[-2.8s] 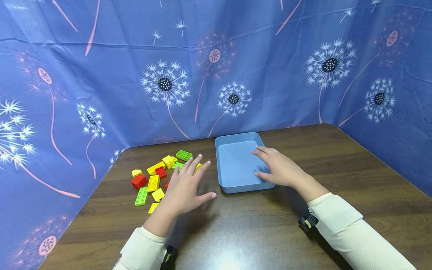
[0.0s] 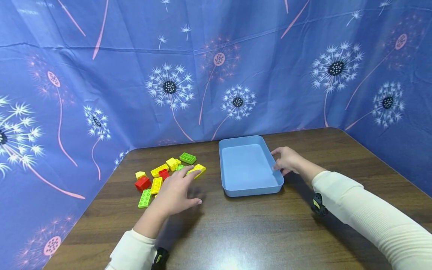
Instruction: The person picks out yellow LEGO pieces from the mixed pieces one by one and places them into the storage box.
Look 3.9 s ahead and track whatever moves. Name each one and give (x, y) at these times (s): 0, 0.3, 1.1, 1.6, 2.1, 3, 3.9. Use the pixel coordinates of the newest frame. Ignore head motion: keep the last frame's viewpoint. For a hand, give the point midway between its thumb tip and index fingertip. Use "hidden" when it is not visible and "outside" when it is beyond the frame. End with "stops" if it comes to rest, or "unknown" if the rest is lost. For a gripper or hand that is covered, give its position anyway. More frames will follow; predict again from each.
small flat yellow LEGO plate: hidden (182, 194) (182, 194) (183, 195) (187, 191) (211, 172) (242, 158)
left hand: (204, 187) (193, 189) (187, 202) (187, 199) (190, 195) (217, 175) (248, 162)

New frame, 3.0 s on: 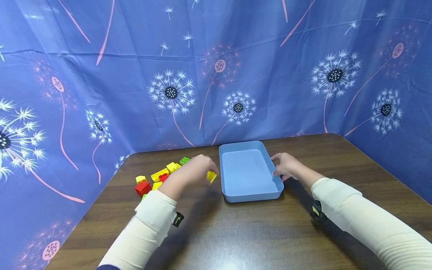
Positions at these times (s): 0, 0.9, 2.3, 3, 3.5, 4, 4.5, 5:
small flat yellow LEGO plate: (211, 176) (243, 163) (249, 162) stops
left hand: (217, 179) (248, 167) (251, 161) (241, 161) (227, 164) (216, 166) (208, 170) (207, 176)

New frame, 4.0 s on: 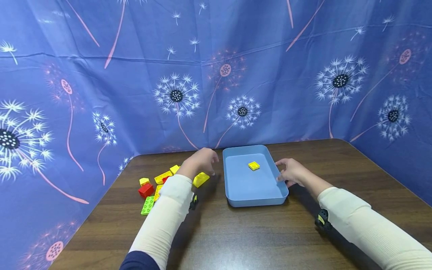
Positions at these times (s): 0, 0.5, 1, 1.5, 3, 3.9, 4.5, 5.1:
curved yellow LEGO brick: (200, 179) (200, 179) (199, 180) (200, 182) (222, 163) (239, 164) (237, 171) (237, 170)
left hand: (220, 170) (212, 173) (211, 179) (210, 181) (233, 162) (251, 163) (247, 165) (250, 164)

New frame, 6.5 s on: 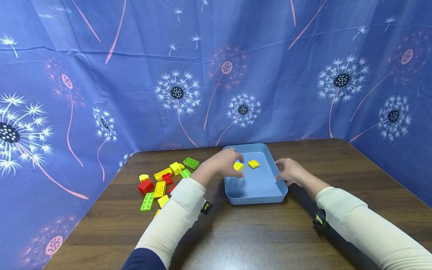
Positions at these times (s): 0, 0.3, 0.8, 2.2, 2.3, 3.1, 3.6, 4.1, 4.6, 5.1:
small flat yellow LEGO plate: (157, 214) (157, 214) (157, 214) (157, 214) (161, 217) (169, 213) (184, 199) (204, 186) (216, 177) (228, 171)
left hand: (247, 171) (240, 173) (221, 180) (170, 221) (170, 222) (175, 219) (189, 206) (210, 193) (223, 183) (233, 176)

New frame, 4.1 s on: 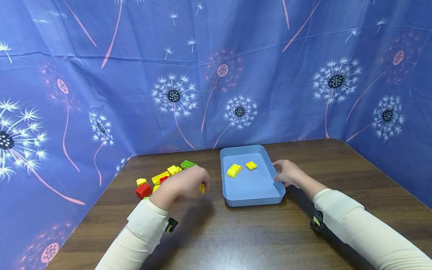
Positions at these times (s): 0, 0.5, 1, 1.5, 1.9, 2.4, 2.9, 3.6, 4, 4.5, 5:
small flat yellow LEGO plate: (202, 188) (214, 179) (225, 173) (233, 167) (239, 161) (242, 162) (245, 162) stops
left hand: (208, 195) (221, 185) (231, 178) (241, 172) (246, 166) (250, 162) (248, 161) (246, 160) (244, 162) (239, 165) (229, 168)

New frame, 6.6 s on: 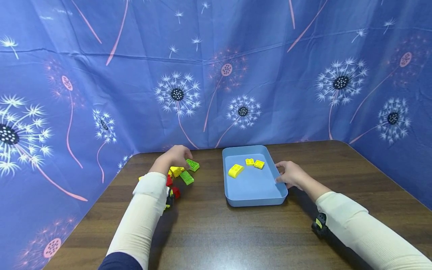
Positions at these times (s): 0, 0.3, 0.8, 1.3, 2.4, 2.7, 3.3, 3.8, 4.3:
angled yellow LEGO piece: (175, 171) (175, 171) (175, 171) (175, 173) (180, 160) (190, 153) (213, 148) (236, 152) (252, 158)
left hand: (193, 165) (188, 162) (185, 166) (181, 171) (183, 157) (192, 152) (214, 149) (240, 154) (256, 162)

